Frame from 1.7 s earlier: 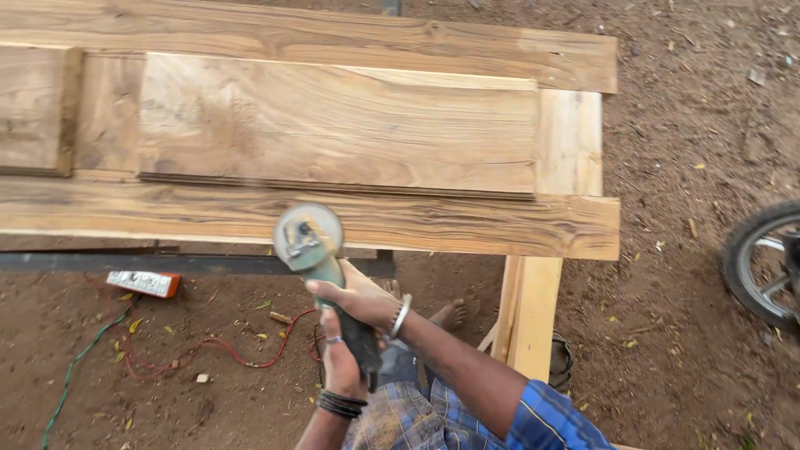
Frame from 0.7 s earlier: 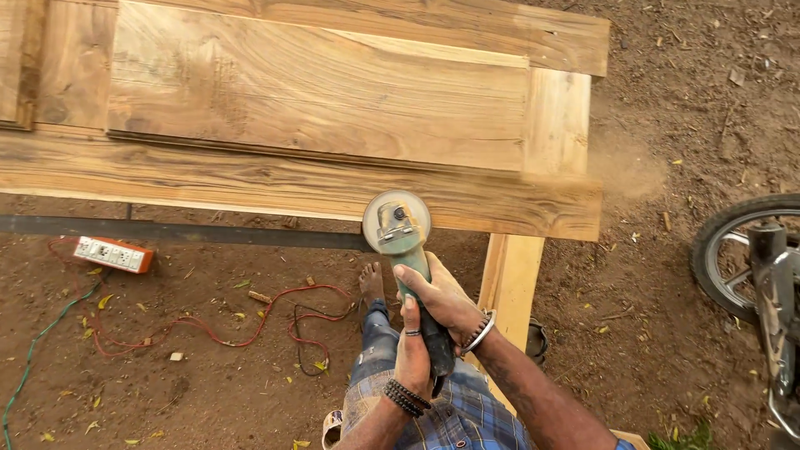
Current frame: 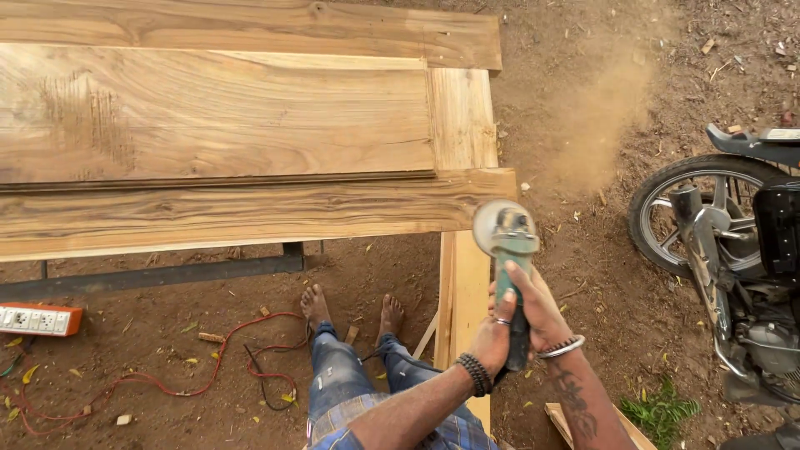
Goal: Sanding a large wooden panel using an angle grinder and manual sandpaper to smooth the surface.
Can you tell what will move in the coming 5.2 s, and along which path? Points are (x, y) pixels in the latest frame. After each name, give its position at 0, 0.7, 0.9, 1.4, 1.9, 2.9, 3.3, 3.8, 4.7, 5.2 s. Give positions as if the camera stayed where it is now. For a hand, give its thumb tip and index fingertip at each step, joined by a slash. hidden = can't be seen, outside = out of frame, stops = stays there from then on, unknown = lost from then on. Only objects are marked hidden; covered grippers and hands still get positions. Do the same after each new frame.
teal angle grinder with sanding disc: (512, 269) (106, 277) (20, 283) (151, 275) (314, 265) outside outside (38, 300) (422, 271) (70, 286)
left hand: (502, 292)/(522, 323) (102, 314)/(172, 304) (5, 321)/(94, 309) (144, 312)/(210, 305) (306, 299)/(357, 313) outside/(74, 338) outside (30, 340)/(112, 337) (406, 291)/(421, 341) (73, 324)/(145, 326)
right hand: (509, 263)/(500, 265) (70, 292)/(113, 269) outside/(51, 271) (113, 291)/(157, 271) (292, 276)/(311, 267) outside/(2, 309) outside outside/(46, 300) (408, 269)/(413, 265) (21, 306)/(66, 286)

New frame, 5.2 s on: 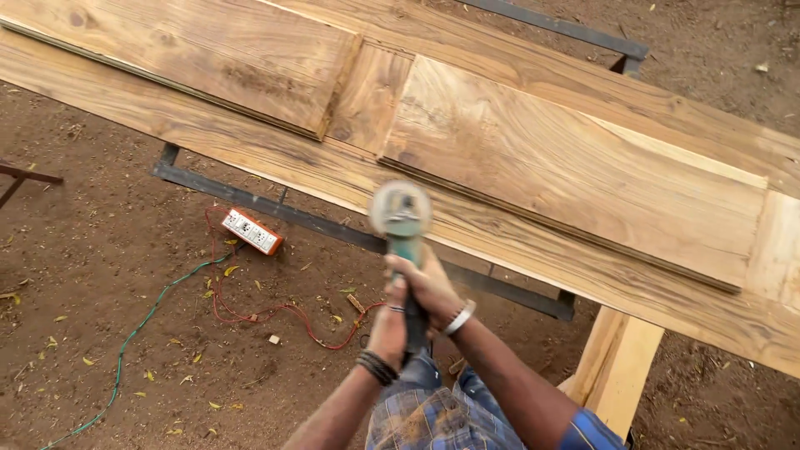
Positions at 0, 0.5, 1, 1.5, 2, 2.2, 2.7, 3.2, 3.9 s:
teal angle grinder with sanding disc: (404, 251) (333, 218) (362, 235) (417, 258) (501, 281) (551, 299) (692, 354) (763, 379) (598, 337)
left hand: (396, 282)/(425, 302) (317, 243)/(358, 262) (350, 263)/(389, 288) (408, 286)/(444, 313) (497, 311)/(524, 342) (546, 328)/(569, 358) (683, 378)/(694, 425) (760, 394)/(729, 432) (583, 355)/(561, 387)
right hand: (392, 258)/(398, 249) (310, 224)/(330, 219) (342, 240)/(355, 236) (399, 262)/(408, 258) (492, 288)/(491, 283) (542, 305)/(536, 301) (690, 357)/(672, 348) (762, 374)/(739, 368) (603, 339)/(590, 330)

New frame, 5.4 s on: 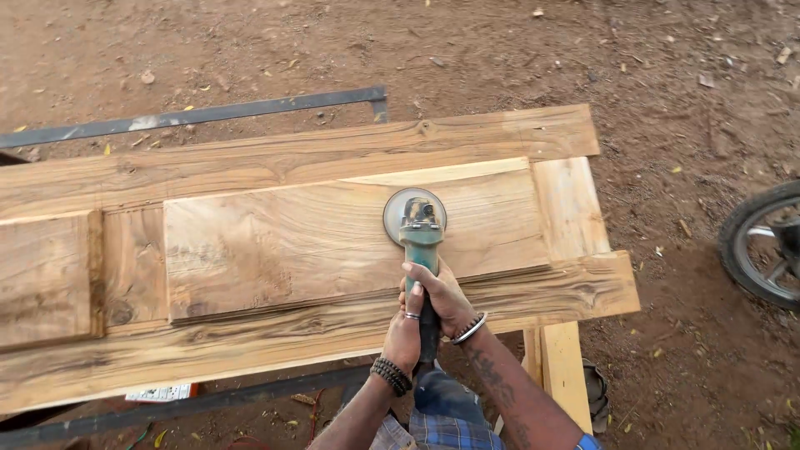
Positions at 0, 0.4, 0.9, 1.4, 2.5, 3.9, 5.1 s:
teal angle grinder with sanding disc: (421, 259) (321, 270) (208, 275) (222, 227) (493, 209) (511, 306) (222, 349)
left hand: (416, 286)/(436, 316) (319, 300)/(352, 320) (208, 302)/(262, 313) (221, 251)/(274, 261) (485, 227)/(510, 262) (501, 335)/(498, 348) (224, 387)/(275, 388)
right hand: (409, 266)/(411, 264) (302, 281)/(311, 283) (179, 289)/(205, 281) (193, 238)/(216, 240) (477, 210)/(478, 220) (499, 309)/(497, 313) (190, 376)/(210, 355)

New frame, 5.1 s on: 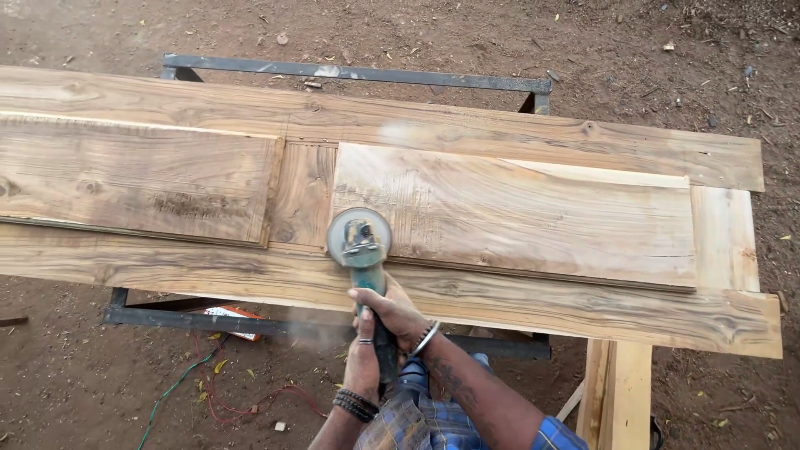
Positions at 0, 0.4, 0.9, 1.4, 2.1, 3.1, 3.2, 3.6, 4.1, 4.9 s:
teal angle grinder with sanding disc: (368, 280) (394, 287) (659, 314) (607, 314) (449, 287) (477, 298) (538, 306) (556, 306) (426, 299) (360, 297)
left hand: (363, 313)/(395, 328) (386, 322)/(422, 335) (648, 334)/(642, 371) (599, 340)/(579, 360) (442, 313)/(458, 344) (467, 325)/(484, 358) (528, 332)/(527, 367) (552, 333)/(538, 359) (417, 326)/(433, 359) (346, 328)/(382, 354)
right hand: (353, 292)/(357, 282) (386, 292)/(393, 286) (655, 308)/(639, 313) (610, 314)/(594, 315) (437, 290)/(436, 286) (466, 302)/(468, 295) (528, 307)/(524, 299) (552, 305)/(540, 307) (413, 299)/(415, 296) (340, 301)/(355, 294)

